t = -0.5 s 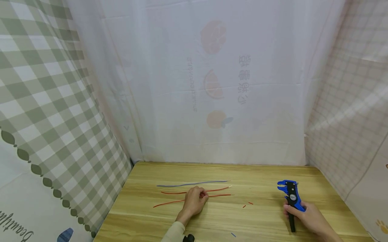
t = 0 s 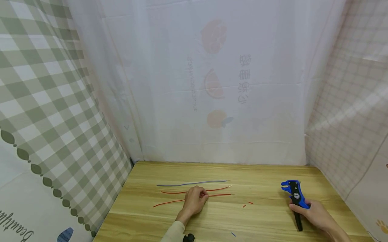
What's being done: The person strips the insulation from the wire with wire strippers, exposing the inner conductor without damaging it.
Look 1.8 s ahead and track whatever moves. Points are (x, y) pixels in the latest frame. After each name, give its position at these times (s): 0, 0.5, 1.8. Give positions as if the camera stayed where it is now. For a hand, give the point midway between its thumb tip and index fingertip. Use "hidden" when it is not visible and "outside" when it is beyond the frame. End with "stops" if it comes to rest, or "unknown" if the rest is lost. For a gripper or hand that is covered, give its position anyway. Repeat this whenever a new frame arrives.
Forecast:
right hand: (298, 208) (301, 204) (304, 198)

